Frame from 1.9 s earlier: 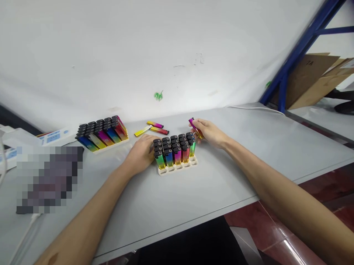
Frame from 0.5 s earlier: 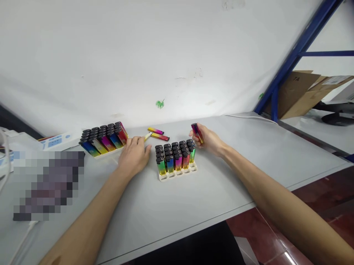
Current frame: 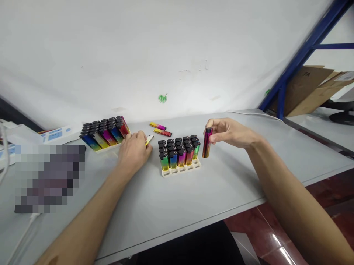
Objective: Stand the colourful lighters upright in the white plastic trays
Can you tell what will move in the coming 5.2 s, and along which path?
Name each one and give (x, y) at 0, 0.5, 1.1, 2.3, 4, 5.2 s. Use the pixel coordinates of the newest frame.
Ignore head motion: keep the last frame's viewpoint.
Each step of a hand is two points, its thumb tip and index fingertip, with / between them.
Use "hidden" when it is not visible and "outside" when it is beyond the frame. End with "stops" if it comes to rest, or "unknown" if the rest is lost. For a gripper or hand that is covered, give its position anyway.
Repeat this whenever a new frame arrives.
magenta and gold lighter: (207, 142) (199, 153) stops
silver and yellow lighter: (149, 140) (150, 137) (156, 137) (171, 139) (204, 129) (192, 132)
left hand: (149, 144)/(147, 142) (149, 142)/(148, 135) (156, 139)/(157, 135) (161, 151)/(169, 143) (179, 160)/(170, 136) (166, 169)/(170, 145)
right hand: (209, 140)/(209, 135) (202, 155)/(207, 149) (201, 156)/(204, 151) (184, 144)/(180, 140) (202, 121)/(208, 135) (197, 129)/(200, 119)

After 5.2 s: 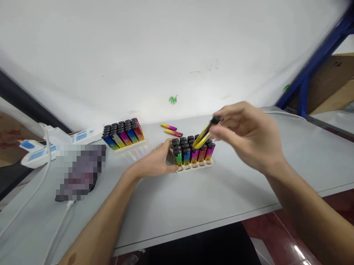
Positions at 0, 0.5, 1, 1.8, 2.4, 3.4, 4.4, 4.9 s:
silver and yellow lighter: (205, 133) (179, 163) stops
red and gold lighter: (174, 133) (174, 133) (174, 133) (214, 129) (209, 128) (214, 131) (202, 151) (189, 160)
right hand: (210, 131)/(213, 121) (182, 164)/(182, 159) (189, 119)/(191, 126) (210, 118)/(208, 122) (209, 119)/(206, 133) (211, 122)/(214, 133) (200, 150)/(200, 137) (185, 165)/(188, 159)

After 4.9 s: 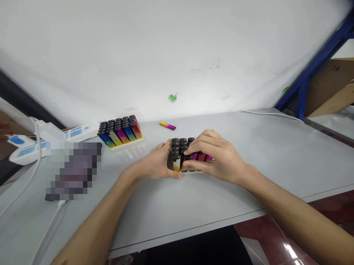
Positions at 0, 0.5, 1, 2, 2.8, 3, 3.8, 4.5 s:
magenta and yellow lighter: (168, 126) (168, 126) (168, 126) (219, 130) (227, 130) (227, 129) (221, 126) (200, 150)
right hand: (184, 165)/(188, 158) (193, 151)/(193, 156) (183, 129)/(182, 128) (211, 128)/(214, 127) (224, 119)/(228, 133) (225, 117)/(226, 133) (218, 119)/(215, 125) (202, 148)/(203, 137)

